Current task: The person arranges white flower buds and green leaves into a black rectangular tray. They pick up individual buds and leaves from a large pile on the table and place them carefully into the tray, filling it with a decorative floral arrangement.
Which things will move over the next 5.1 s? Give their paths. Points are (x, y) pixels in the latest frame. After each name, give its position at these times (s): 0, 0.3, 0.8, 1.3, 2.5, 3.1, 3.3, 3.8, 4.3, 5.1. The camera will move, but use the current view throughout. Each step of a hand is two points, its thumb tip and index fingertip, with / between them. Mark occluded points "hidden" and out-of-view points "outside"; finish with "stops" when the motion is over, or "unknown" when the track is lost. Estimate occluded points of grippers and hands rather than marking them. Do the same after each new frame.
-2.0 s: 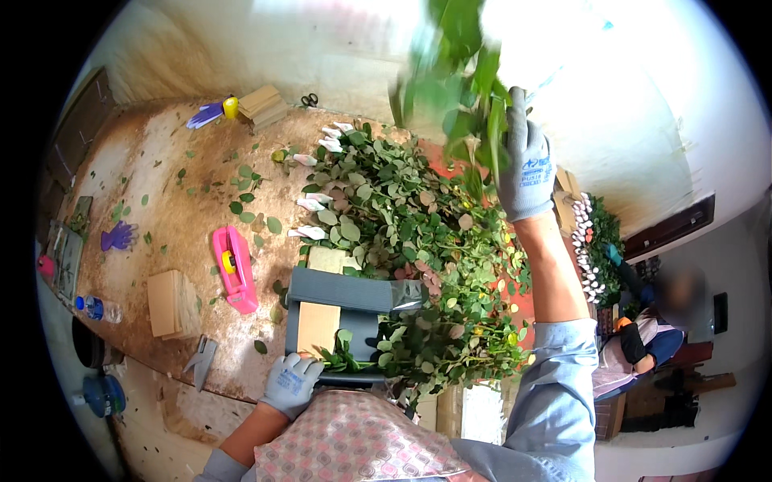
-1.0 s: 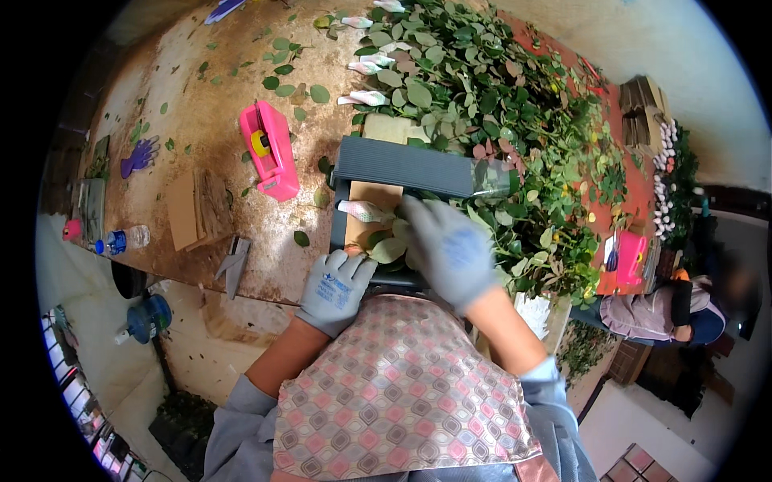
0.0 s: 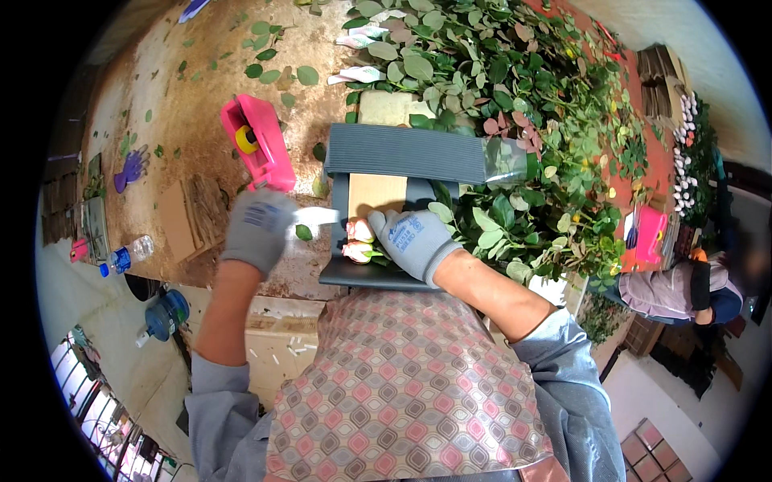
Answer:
pink rose with leafy stem: (362, 230) (351, 237) hidden hidden hidden hidden hidden (384, 240) stops
pink rose with leafy stem: hidden hidden hidden hidden hidden hidden hidden hidden outside (573, 0)
white mesh bud sleeve: (314, 217) (283, 237) stops
left hand: (281, 227)/(283, 214) (350, 295)/(358, 263) (342, 272)/(350, 246) (391, 252)/(406, 227) (423, 249)/(445, 233) (355, 235)/(369, 212) (350, 256)/(363, 234) (358, 277)/(360, 258) (335, 282)/(351, 258) (359, 268)/(366, 252)
right hand: (390, 232)/(384, 223) (381, 241)/(375, 229) (340, 231)/(351, 228) (402, 196)/(408, 189) (376, 192)/(390, 177) (324, 214)/(335, 198) (353, 218)/(354, 191) (482, 8)/(482, 8) (441, 4)/outside (609, 11)/outside

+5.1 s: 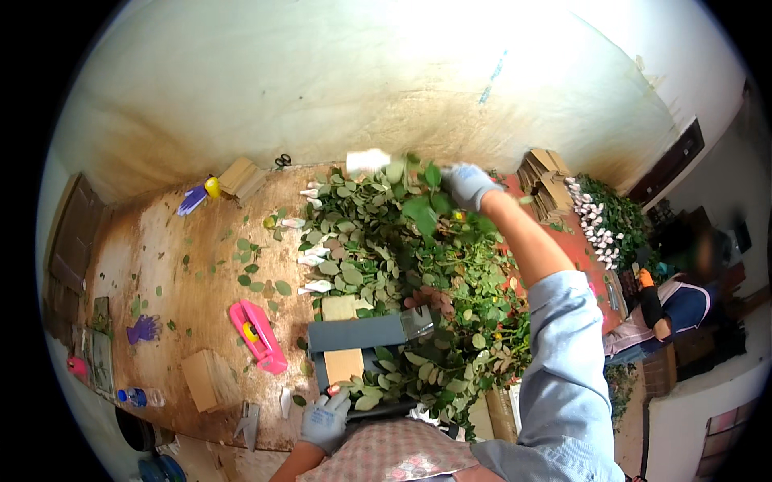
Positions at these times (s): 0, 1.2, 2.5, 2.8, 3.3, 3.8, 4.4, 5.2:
pink rose with leafy stem: (428, 190) (347, 374) (332, 380) stops
pink rose with leafy stem: hidden hidden hidden hidden (369, 263) (374, 251) (388, 368) (343, 364)
white mesh bud sleeve: (368, 160) (329, 377) (298, 383) stops
white mesh bud sleeve: hidden hidden hidden hidden hidden (314, 252) (322, 378) (327, 366)
left hand: (345, 418)/(347, 407) (344, 419)/(349, 402) (341, 426)/(338, 395) (344, 424)/(345, 389) (336, 422)/(341, 391) (338, 422)/(343, 392) (343, 419)/(347, 390) (353, 422)/(350, 389)
right hand: (452, 183)/(443, 179) (359, 379)/(350, 367) (347, 381)/(342, 375) (346, 379)/(340, 372) (375, 269)/(371, 263) (388, 254)/(387, 255) (436, 359)/(430, 353) (355, 364)/(350, 355)

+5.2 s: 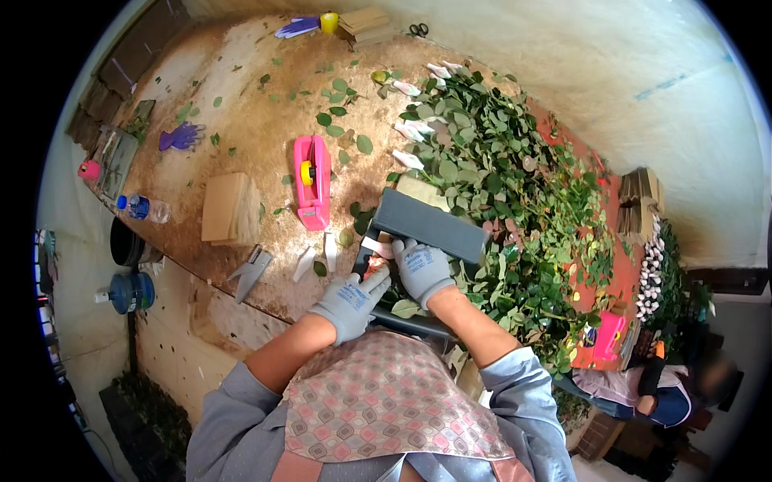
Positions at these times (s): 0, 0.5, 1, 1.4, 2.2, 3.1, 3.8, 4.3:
pink rose with leafy stem: hidden hidden hidden (461, 183) (491, 175) (419, 256) (391, 243) (386, 238)
white mesh bud sleeve: (375, 246) (378, 248) (346, 248) (346, 248) (346, 248) (346, 248) hidden hidden
white mesh bud sleeve: (409, 160) (409, 160) (409, 160) (409, 160) (425, 143) (386, 241) (380, 239) (327, 236)
left hand: (369, 318)/(385, 282) (356, 251)/(359, 245) (375, 295)/(386, 280) (364, 293)/(381, 275) (367, 292)/(386, 270) (370, 290)/(387, 270) (362, 247)/(366, 237) (351, 276)/(357, 258)
right hand: (404, 259)/(402, 247) (404, 259)/(402, 250) (400, 262)/(399, 255) (387, 254)/(389, 240) (504, 197)/(502, 192) (440, 275)/(441, 261) (406, 278)/(404, 239) (405, 258)/(404, 240)

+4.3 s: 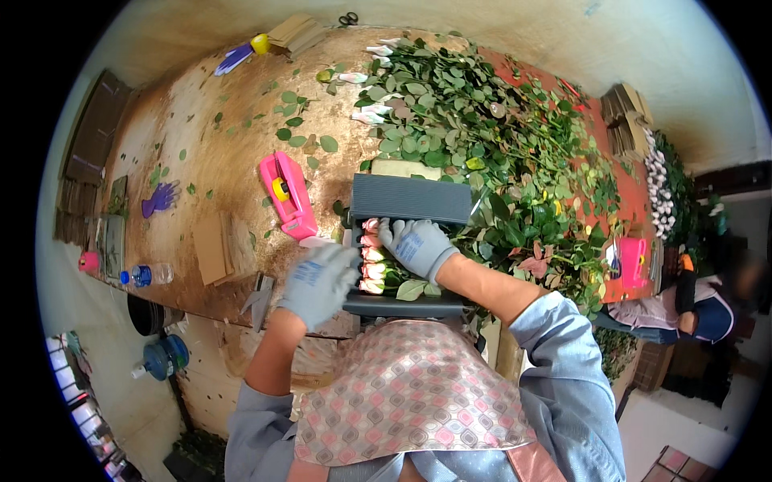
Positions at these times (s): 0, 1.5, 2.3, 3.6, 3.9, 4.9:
white mesh bud sleeve: (314, 242) hidden (310, 273) hidden hidden hidden
black corrugated wrapper tray: (410, 214) (410, 214) (410, 214) (375, 307) (402, 252) (399, 243)
left hand: (349, 273)/(350, 254) (339, 239)/(341, 241) (312, 278)/(301, 270) (329, 348)/(316, 307) (393, 286)/(398, 275) (278, 249)/(272, 230)
right hand: (399, 239)/(392, 222) (390, 277)/(396, 256) (410, 282)/(405, 264) (419, 340)/(403, 315) (424, 233)/(431, 227) (399, 252)/(386, 225)

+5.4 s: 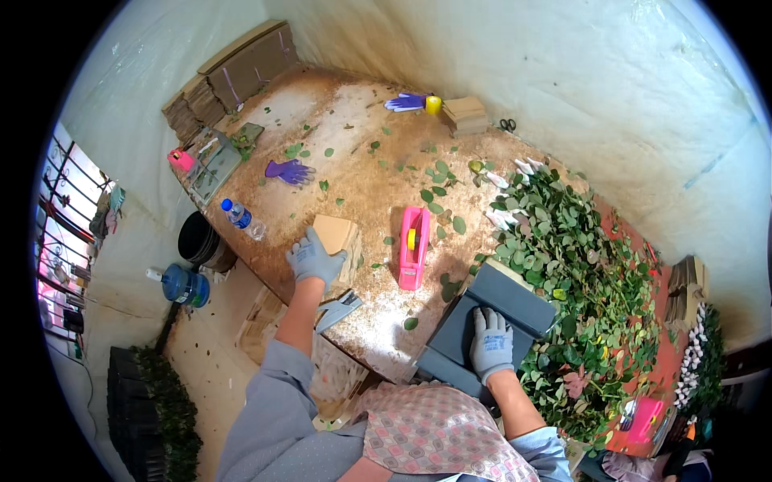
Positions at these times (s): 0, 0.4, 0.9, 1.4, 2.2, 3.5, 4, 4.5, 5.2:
pink rose with leafy stem: hidden hidden hidden hidden (551, 235) (580, 210) (497, 368) (466, 343) (439, 365)
white mesh bud sleeve: hidden hidden hidden hidden hidden (530, 167) (437, 329) (449, 332) (426, 352)
black corrugated wrapper tray: (482, 328) (487, 331) (504, 325) stops
brown cardboard sheet: (330, 241) (388, 266) (474, 337) (474, 332) (478, 330) (486, 322) stops
left hand: (342, 255)/(306, 226) (402, 278)/(395, 248) (462, 340)/(466, 334) (455, 372)/(459, 360) (441, 374)/(454, 363) (426, 375)/(447, 365) (450, 367)/(461, 356) (441, 373)/(452, 364) (424, 334)/(418, 331)
right hand: (479, 333)/(478, 309) (485, 333)/(485, 310) (483, 341)/(478, 332) (484, 330)/(494, 339) (554, 247)/(556, 240) (595, 226)/(596, 221) (548, 386)/(546, 377) (481, 354)/(480, 338) (469, 369)/(460, 350)

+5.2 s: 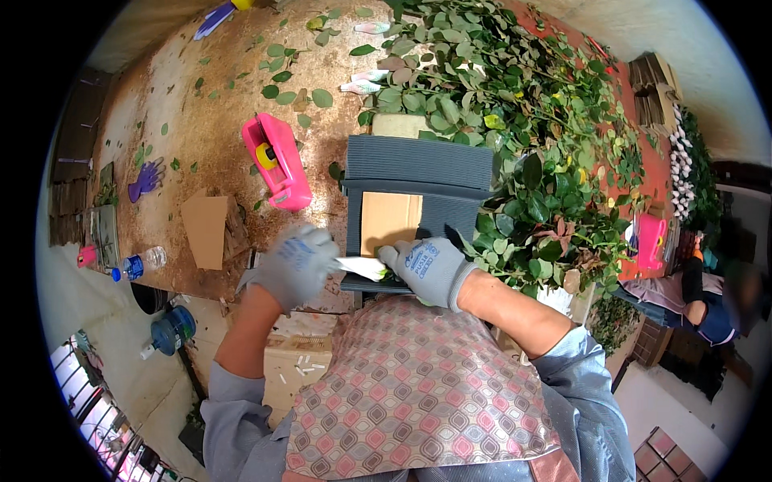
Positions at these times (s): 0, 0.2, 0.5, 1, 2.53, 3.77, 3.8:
pink rose with leafy stem: (384, 271) (376, 273) (392, 262) (401, 287) stops
pink rose with leafy stem: hidden hidden hidden (466, 42) (389, 244) (375, 249) (374, 249)
white mesh bud sleeve: (359, 266) (291, 248) (322, 237) stops
white mesh bud sleeve: hidden hidden hidden hidden (366, 246) (340, 219) (340, 219)
left hand: (333, 263)/(326, 262) (278, 258)/(269, 253) (376, 296)/(383, 275) (369, 302)/(377, 283) (379, 292)/(383, 272) (371, 294)/(383, 271) (371, 294)/(384, 271)
right hand: (412, 272)/(389, 253) (407, 273)/(389, 260) (403, 274)/(394, 265) (467, 45)/(473, 33) (406, 250)/(399, 227) (408, 266)/(395, 246) (410, 268)/(395, 247)

